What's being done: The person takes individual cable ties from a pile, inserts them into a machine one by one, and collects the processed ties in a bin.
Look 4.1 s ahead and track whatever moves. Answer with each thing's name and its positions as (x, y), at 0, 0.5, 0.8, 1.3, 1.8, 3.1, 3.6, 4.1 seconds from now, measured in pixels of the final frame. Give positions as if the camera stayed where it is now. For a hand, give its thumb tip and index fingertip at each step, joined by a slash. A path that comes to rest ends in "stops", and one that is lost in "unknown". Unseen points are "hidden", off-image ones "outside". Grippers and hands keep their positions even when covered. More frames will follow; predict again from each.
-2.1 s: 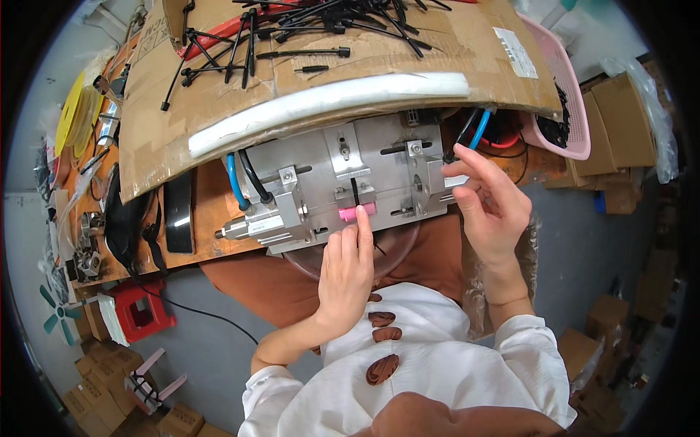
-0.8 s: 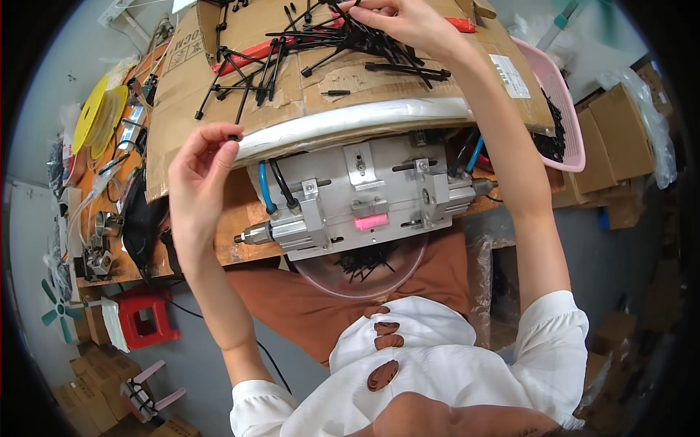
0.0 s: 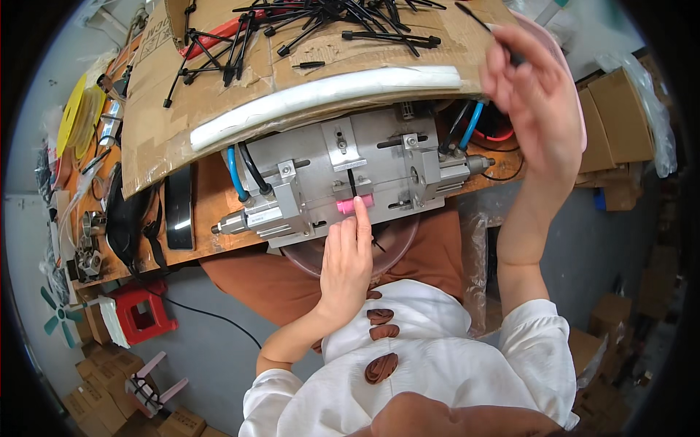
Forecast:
black cable tie: (483, 26) (355, 198) (352, 190) hidden hidden hidden hidden hidden
black cable tie: (301, 36) (285, 47) (266, 63) (348, 189) (355, 204) hidden hidden hidden
black cable tie: hidden hidden hidden (453, 11) (383, 187) hidden hidden hidden
black cable tie: hidden hidden hidden hidden hidden (339, 187) (356, 204) hidden
black cable tie: hidden hidden hidden hidden hidden hidden (414, 202) (355, 192)
left hand: (358, 240)/(358, 199) (276, 50)/(291, 31) (251, 106)/(262, 58) (360, 248)/(357, 206) (304, 200)/(306, 153) (346, 245)/(342, 203) (332, 215)/(332, 173) (207, 67)/(216, 59)
right hand: (515, 74)/(495, 44) (374, 242)/(357, 210) (382, 229)/(362, 197) (450, 5)/outside (402, 226)/(401, 196) outside (411, 220)/(415, 183) (372, 237)/(358, 200)

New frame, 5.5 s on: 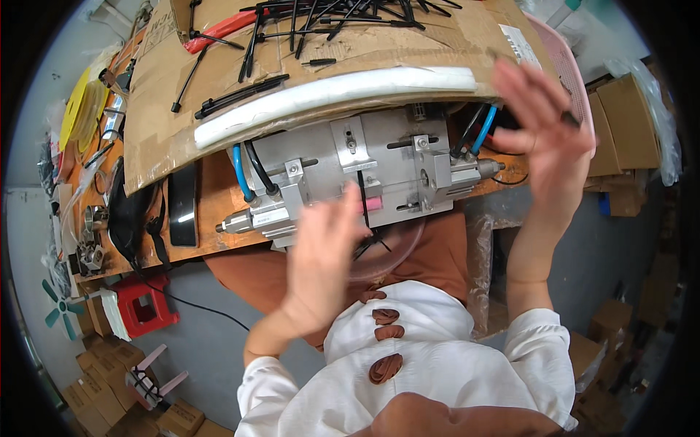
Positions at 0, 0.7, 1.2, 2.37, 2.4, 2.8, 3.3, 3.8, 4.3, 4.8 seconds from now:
black cable tie: (536, 87) (365, 196) hidden hidden hidden hidden hidden hidden hidden hidden
black cable tie: hidden (256, 81) (361, 192) (370, 205) (370, 205) hidden hidden hidden hidden hidden
black cable tie: hidden (239, 78) (239, 78) (225, 105) (220, 107) (364, 187) (365, 189) hidden hidden hidden
black cable tie: hidden hidden hidden (353, 25) (356, 20) (473, 42) (436, 179) (366, 193) hidden hidden
left hand: (344, 224)/(346, 180) (204, 131)/(222, 98) (367, 250)/(370, 208) (232, 163)/(237, 136) (233, 171)/(238, 146) (366, 243)/(367, 200) (367, 246)/(367, 201) (332, 256)/(322, 211) (254, 27)/(248, 27) (259, 62)/(257, 48)
right hand: (561, 127)/(533, 67) (381, 250)/(371, 212) (418, 225)/(426, 185) (355, 18)/(356, 8) (364, 10)/(364, 3) (520, 73)/(497, 52) (433, 222)/(436, 183) (376, 245)/(366, 206) outside outside

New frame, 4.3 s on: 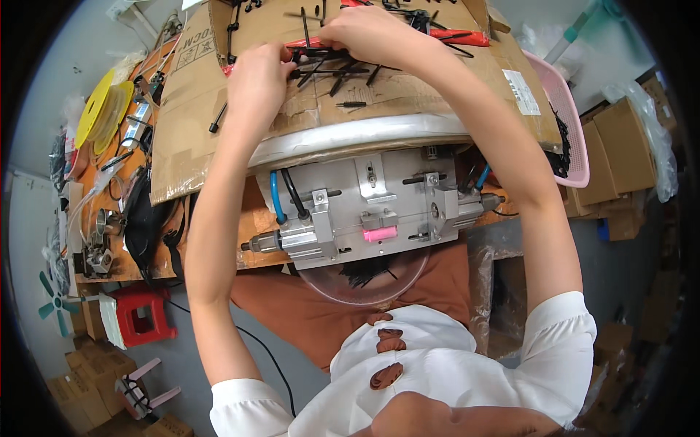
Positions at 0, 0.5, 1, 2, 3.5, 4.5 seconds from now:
black cable tie: hidden (288, 90) (308, 118) (380, 217) hidden hidden
black cable tie: hidden hidden (512, 59) (464, 236) hidden hidden
black cable tie: hidden (397, 101) (397, 101) (397, 101) (377, 220) hidden
black cable tie: hidden hidden hidden hidden (491, 107) (385, 236)
black cable tie: hidden hidden hidden hidden (357, 87) (343, 103)
left hand: (286, 62)/(281, 61) (292, 97)/(291, 83) (316, 128)/(303, 114) (368, 254)/(379, 211) (376, 271)/(384, 229) (291, 134)/(297, 114)
right hand: (346, 39)/(339, 38) (420, 11)/(414, 4) (514, 63)/(505, 52) (453, 240)/(462, 213) (495, 142)/(483, 109) (407, 76)/(399, 59)

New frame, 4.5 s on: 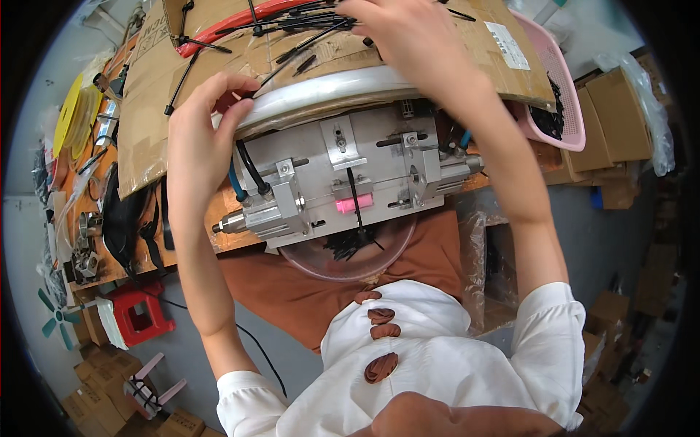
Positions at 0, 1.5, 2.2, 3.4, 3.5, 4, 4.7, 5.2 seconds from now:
black cable tie: hidden (196, 120) (347, 181) hidden hidden hidden hidden hidden
black cable tie: hidden hidden hidden (347, 192) (353, 191) (360, 211) hidden hidden
black cable tie: hidden hidden hidden hidden hidden hidden (262, 132) (351, 186)
left hand: (244, 106)/(249, 85) (227, 189)/(205, 137) (356, 212)/(357, 163) (360, 248)/(359, 206) (364, 244)/(362, 202) (330, 185)/(341, 138) (270, 213)/(265, 156) (367, 237)/(358, 197)
right hand: (367, 31)/(355, 14) (379, 211)/(368, 172) (455, 18)/(449, 0) (395, 237)/(407, 184) (401, 235)/(415, 181) (411, 151)/(419, 102) outside (513, 62)/(512, 40)

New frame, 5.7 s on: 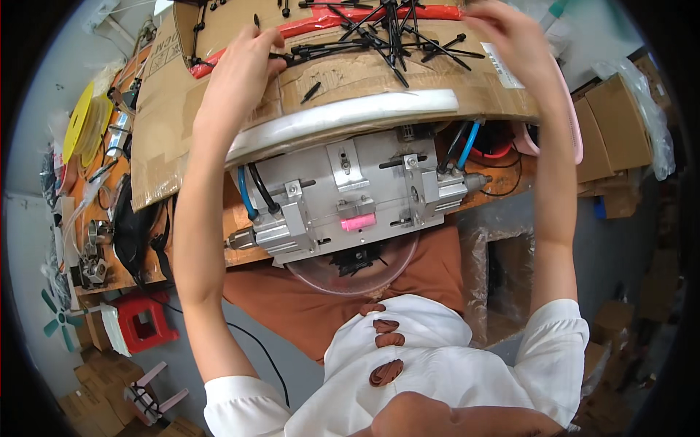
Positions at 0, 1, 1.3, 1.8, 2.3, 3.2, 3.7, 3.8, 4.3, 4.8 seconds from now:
black cable tie: (276, 55) (349, 207) (357, 208) hidden hidden hidden hidden hidden hidden hidden
black cable tie: hidden (481, 47) (495, 72) (363, 213) hidden hidden hidden hidden hidden hidden
black cable tie: hidden (250, 89) (250, 89) (250, 89) (250, 89) (247, 128) (281, 191) (338, 209) (357, 207) hidden
black cable tie: hidden hidden hidden hidden hidden hidden hidden hidden (477, 78) (359, 212)
left hand: (259, 59)/(262, 43) (361, 262)/(359, 222) (361, 263)/(362, 218) (342, 271)/(342, 225) (250, 113)/(241, 92) (255, 133)/(243, 125) (306, 236)/(292, 196) (346, 265)/(341, 224) (360, 259)/(360, 216) (263, 91)/(277, 65)
right hand: (468, 23)/(467, 13) (500, 50)/(476, 33) (518, 111)/(507, 81) (373, 260)/(368, 224) (350, 120)/(337, 98) (408, 32)/(410, 27) outside outside (485, 120)/(483, 100) (367, 260)/(362, 225)

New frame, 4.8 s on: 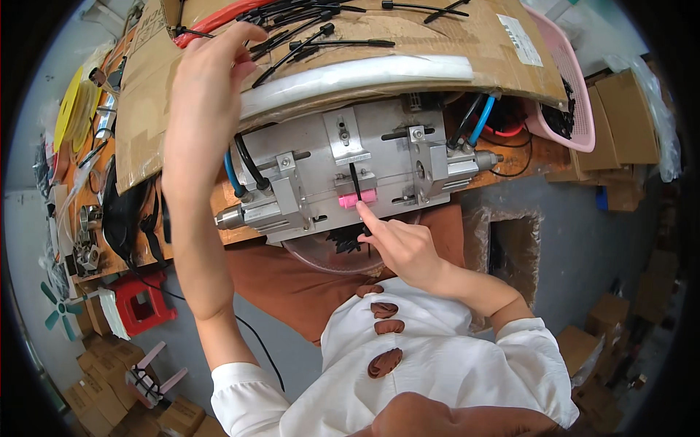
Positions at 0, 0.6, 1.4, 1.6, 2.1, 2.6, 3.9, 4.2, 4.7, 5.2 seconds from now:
black cable tie: (287, 57) (293, 61) (258, 119) (350, 186) (351, 184) hidden hidden hidden hidden hidden
black cable tie: hidden hidden hidden hidden (484, 101) (358, 190) hidden hidden hidden hidden
black cable tie: hidden hidden (383, 35) (383, 35) (383, 35) (383, 35) (359, 190) (359, 188) hidden hidden
left hand: (248, 57)/(264, 28) (277, 61)/(286, 46) (283, 187)/(272, 160) (358, 246)/(353, 203) (362, 230)/(358, 188) (286, 51)/(300, 37) (346, 251)/(343, 205) (317, 223)/(313, 173) (260, 24)/(274, 6) (313, 27)/(313, 12)
right hand: (365, 240)/(360, 203) (461, 111)/(453, 84) outside outside (453, 180)/(462, 152) (364, 241)/(359, 197) (383, 238)/(367, 207) (389, 221)/(366, 184) outside outside

